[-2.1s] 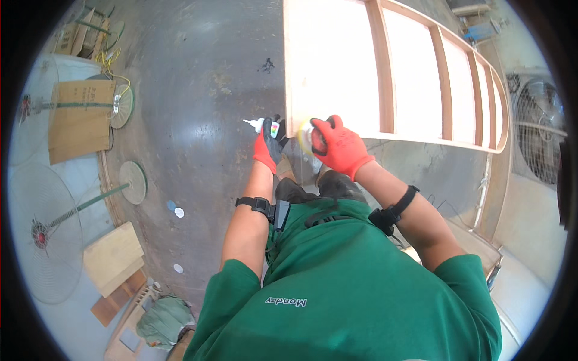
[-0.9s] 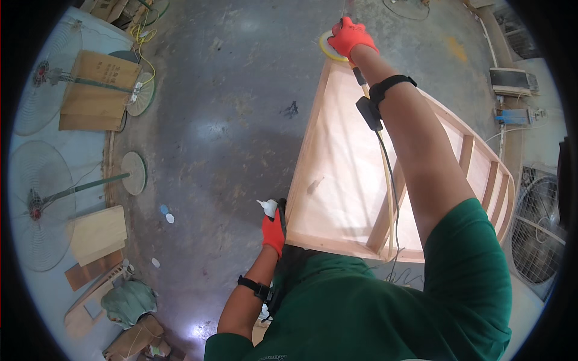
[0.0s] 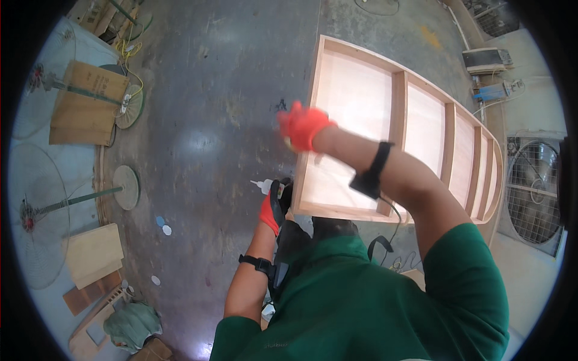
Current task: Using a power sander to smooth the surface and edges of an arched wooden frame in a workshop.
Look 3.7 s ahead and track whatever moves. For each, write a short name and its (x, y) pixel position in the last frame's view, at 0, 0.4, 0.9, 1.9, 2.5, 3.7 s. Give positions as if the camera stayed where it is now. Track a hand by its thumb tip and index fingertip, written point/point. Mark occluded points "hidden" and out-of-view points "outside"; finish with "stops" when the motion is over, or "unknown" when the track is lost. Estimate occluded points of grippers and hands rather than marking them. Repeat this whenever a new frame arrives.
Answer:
power sander with yellow pad: (293, 134) (317, 46) (395, 63) (430, 83) (332, 37) (473, 121)
small white glue bottle: (265, 186) (273, 188) (254, 190) (245, 193) (269, 192) (367, 165)
left hand: (276, 182)/(287, 178) (284, 185)/(292, 186) (265, 186)/(268, 188) (255, 188)/(259, 191) (280, 188)/(282, 186) (373, 165)/(366, 152)
right hand: (290, 132)/(288, 122) (316, 39)/(322, 29) (397, 57)/(403, 54) (431, 83)/(442, 78) (333, 40)/(339, 28) (475, 118)/(478, 113)

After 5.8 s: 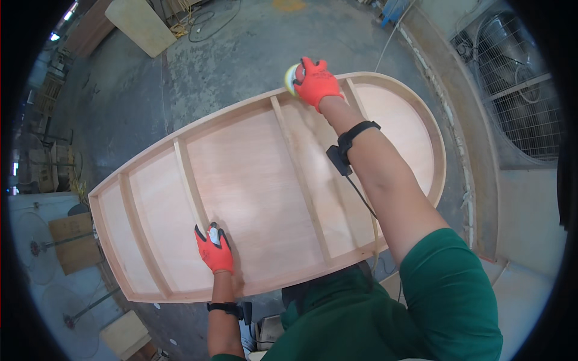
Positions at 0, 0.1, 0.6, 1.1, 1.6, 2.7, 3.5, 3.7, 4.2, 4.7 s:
power sander with yellow pad: (298, 78) (314, 74) (282, 85) (369, 74) (235, 104) (348, 73) (444, 171) (429, 206) (381, 243) (437, 184)
small white glue bottle: (215, 235) (213, 235) (210, 236) (211, 235) (210, 237) (210, 237) (207, 233) (206, 228) (205, 234) (215, 243)
left hand: (221, 232)/(212, 225) (218, 234)/(200, 225) (215, 234)/(204, 228) (217, 233)/(206, 228) (215, 235)/(206, 230) (213, 235)/(195, 231) (212, 231)/(194, 227) (213, 224)/(195, 222) (214, 232)/(198, 228) (222, 238)/(211, 236)
right hand: (295, 81)/(304, 63) (314, 77)/(323, 59) (285, 74)/(285, 65) (372, 65)/(379, 60) (239, 100)/(238, 87) (349, 68)/(352, 59) (444, 170)/(458, 161) (427, 210)/(446, 197) (378, 254)/(391, 231) (436, 191)/(447, 171)

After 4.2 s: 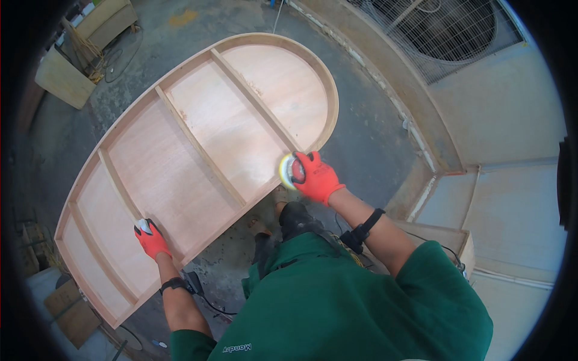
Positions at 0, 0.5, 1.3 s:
power sander with yellow pad: (294, 171) (336, 101) (330, 77)
small white glue bottle: (143, 227) (149, 228) (194, 182)
left hand: (148, 221)/(137, 224) (152, 220)/(146, 225) (199, 174)/(192, 176)
right hand: (296, 183)/(298, 155) (337, 107)/(341, 86) (334, 78)/(332, 66)

